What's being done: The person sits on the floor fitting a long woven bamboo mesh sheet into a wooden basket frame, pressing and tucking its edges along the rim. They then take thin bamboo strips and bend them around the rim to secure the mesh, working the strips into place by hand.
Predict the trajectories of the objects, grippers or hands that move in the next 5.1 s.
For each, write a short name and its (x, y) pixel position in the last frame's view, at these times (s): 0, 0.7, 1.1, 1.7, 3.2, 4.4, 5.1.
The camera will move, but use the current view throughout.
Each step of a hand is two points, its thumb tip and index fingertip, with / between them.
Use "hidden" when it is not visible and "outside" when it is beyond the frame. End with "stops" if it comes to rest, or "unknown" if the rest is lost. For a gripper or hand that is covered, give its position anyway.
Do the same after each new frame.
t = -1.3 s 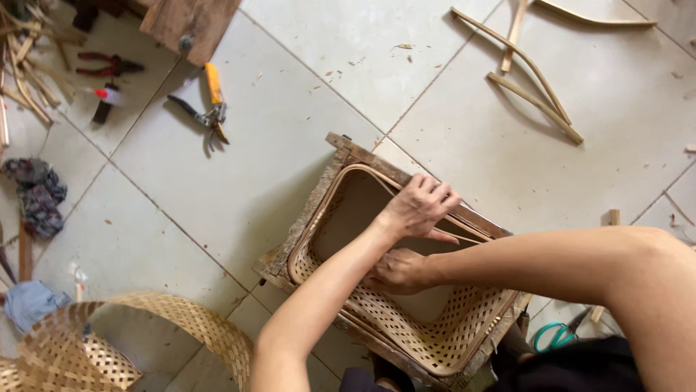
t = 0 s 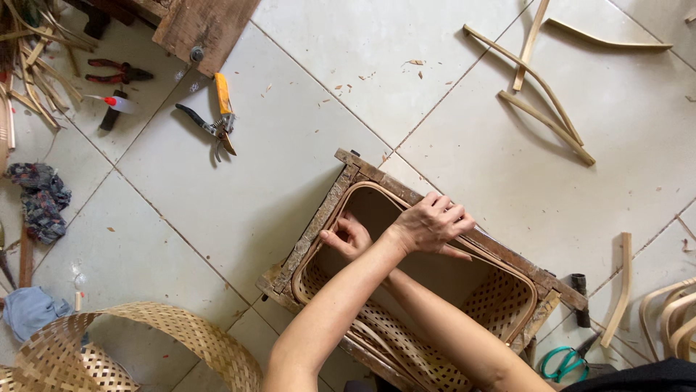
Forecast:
wooden frame with woven bamboo basket: (419, 278) (420, 294) (407, 300) (395, 294) hidden (413, 268) (416, 267)
long curved bamboo strip: (531, 72) (531, 72) (531, 72) (531, 72) (531, 72) outside (612, 56)
short slightly curved bamboo strip: (548, 124) (548, 124) (548, 124) (548, 124) (548, 124) hidden (566, 139)
left hand: (470, 260)/(457, 217) (400, 356)/(382, 315) (378, 334)/(381, 323) (383, 335)/(381, 328) unknown
right hand: (321, 236)/(321, 231) (317, 229)/(328, 230) (326, 223)/(341, 230) (330, 222)/(342, 230) (579, 335)/(575, 326) outside (609, 125)/(614, 109)

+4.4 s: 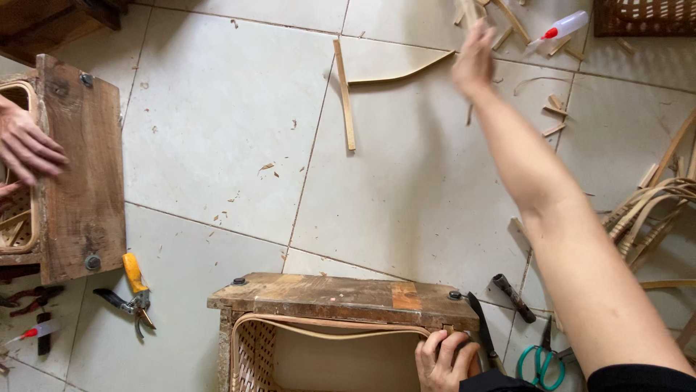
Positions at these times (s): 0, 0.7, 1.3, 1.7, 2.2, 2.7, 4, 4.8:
wooden frame with woven bamboo basket: (343, 338) (343, 337) (343, 342) (342, 341) (339, 343) (341, 347) (330, 304) (298, 391)
long curved bamboo strip: (470, 16) (391, 86) (283, 110) (302, 150) (302, 150) (324, 152) hidden (468, 204)
short slightly curved bamboo strip: hidden (401, 162) (345, 128) (358, 154) (402, 229) (402, 229) hidden hidden
straight flat bamboo strip: (345, 95) (345, 95) (334, 115) (363, 135) (418, 218) (418, 218) hidden hidden
left hand: (474, 354)/(473, 348) (475, 354)/(474, 348) (477, 360)/(476, 353) (478, 356)/(476, 347) (474, 357)/(472, 347) (473, 356)/(471, 349) (440, 325)/(410, 302) (398, 334)/(399, 321)
right hand: (471, 26)/(484, 7) (442, 123)/(437, 109) (346, 114)/(342, 101) (394, 134)/(393, 131) (355, 138)/(335, 120) (346, 142)/(345, 137) (314, 219)/(302, 191) (216, 356)/(234, 334)

